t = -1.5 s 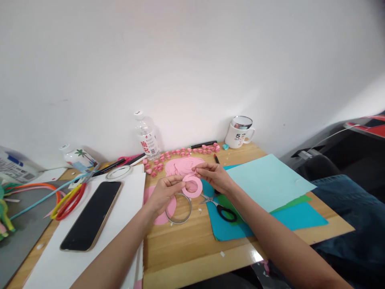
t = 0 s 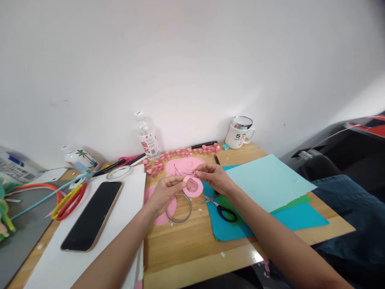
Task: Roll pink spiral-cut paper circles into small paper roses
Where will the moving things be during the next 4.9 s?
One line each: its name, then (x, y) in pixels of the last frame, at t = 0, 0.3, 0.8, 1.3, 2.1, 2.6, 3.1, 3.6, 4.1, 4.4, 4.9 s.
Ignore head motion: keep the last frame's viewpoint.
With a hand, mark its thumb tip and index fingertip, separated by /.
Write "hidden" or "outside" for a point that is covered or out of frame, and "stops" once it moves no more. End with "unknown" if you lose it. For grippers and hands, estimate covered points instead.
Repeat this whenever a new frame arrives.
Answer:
left hand: (187, 184)/(189, 179) (188, 185)/(190, 181) (188, 186)/(191, 181) (187, 184)/(190, 179) (189, 186)/(191, 181) (189, 186)/(191, 181) (190, 188)/(192, 182) (189, 188)/(190, 184) (190, 189)/(192, 182) (190, 188)/(194, 186) (191, 187)/(191, 189)
right hand: (199, 175)/(197, 172) (197, 176)/(199, 172) (198, 176)/(198, 173) (198, 175)/(196, 171) (196, 179)/(196, 175) (196, 178)/(193, 174) (195, 181)/(193, 177) (195, 181)/(195, 177) (195, 180)/(194, 176) (193, 188)/(196, 182) (189, 196)/(193, 186)

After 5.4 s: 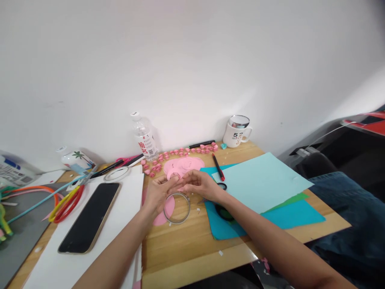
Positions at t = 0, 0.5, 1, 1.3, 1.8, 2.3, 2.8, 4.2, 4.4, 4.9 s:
left hand: (180, 178)/(177, 179) (185, 184)/(181, 190) (186, 187)/(189, 182) (178, 177)/(179, 177) (182, 180)/(182, 177) (186, 183)/(185, 179) (186, 182)/(184, 177) (183, 182)/(183, 183) stops
right hand: (185, 189)/(184, 181) (188, 180)/(184, 179) (185, 184)/(181, 184) (184, 186)/(183, 180) (183, 187)/(181, 191) (187, 179)/(188, 180) (191, 182)/(186, 182) (185, 188)/(184, 182) (186, 184)/(184, 183) (186, 184)/(183, 183)

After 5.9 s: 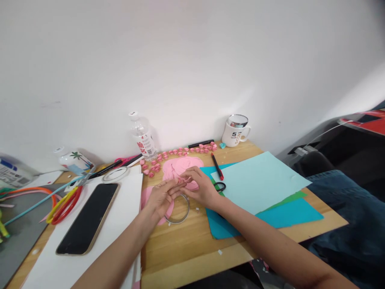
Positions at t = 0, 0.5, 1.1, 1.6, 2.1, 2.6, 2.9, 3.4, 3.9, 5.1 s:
right hand: (184, 188)/(180, 178) (181, 186)/(180, 189) (185, 180)/(184, 182) (181, 185)/(178, 186) (181, 181)/(180, 185) (182, 181)/(182, 183) (183, 182)/(182, 182) (182, 184)/(181, 181) (184, 184)/(181, 183) (183, 185)/(180, 184)

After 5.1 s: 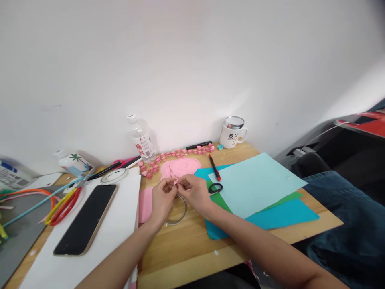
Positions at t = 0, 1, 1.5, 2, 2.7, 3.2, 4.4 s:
pink spiral-cut paper: (176, 182) (178, 182) (178, 182) (174, 181) (169, 176) (169, 176) (161, 174)
thin white tape roll: (174, 209) (174, 209) (174, 209) (174, 209) (174, 191) (172, 186) (171, 186)
black-handled scissors: (214, 190) (214, 190) (214, 190) (214, 190) (214, 190) (214, 190) (211, 203)
left hand: (179, 186)/(178, 181) (183, 184)/(178, 178) (182, 184)/(180, 178) (176, 181)/(175, 176) (171, 179)/(170, 172) (173, 180)/(171, 174) (163, 174)/(160, 169)
right hand: (180, 186)/(177, 185) (181, 184)/(181, 183) (182, 185)/(181, 184) (181, 185)/(179, 184) (179, 191)/(176, 189) (181, 184)/(180, 175) (217, 204)/(209, 201)

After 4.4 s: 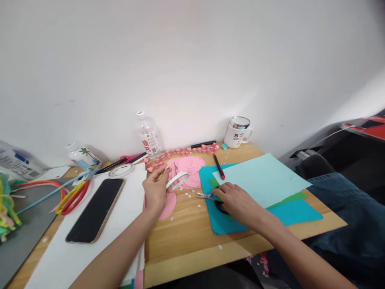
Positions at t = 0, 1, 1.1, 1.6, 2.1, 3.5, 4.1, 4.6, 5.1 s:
pink spiral-cut paper: (168, 169) (167, 169) (167, 169) (167, 169) (186, 184) stops
thin white tape roll: (177, 181) (176, 182) (176, 182) (178, 186) (183, 209) stops
black-handled scissors: (215, 199) (195, 191) (195, 191) (206, 181) (222, 196) (214, 197) stops
left hand: (170, 169)/(166, 165) (170, 170)/(166, 165) (170, 170)/(166, 165) (169, 171)/(166, 164) (189, 185)/(191, 181) (191, 183)/(192, 179) (188, 182)/(191, 178) stops
right hand: (221, 200)/(213, 198) (199, 200)/(190, 183) (199, 200)/(190, 183) (212, 188)/(203, 174) (232, 197)/(217, 197) (200, 184)/(200, 189) (191, 181)/(191, 186) (189, 182)/(191, 175) (189, 179)/(190, 180)

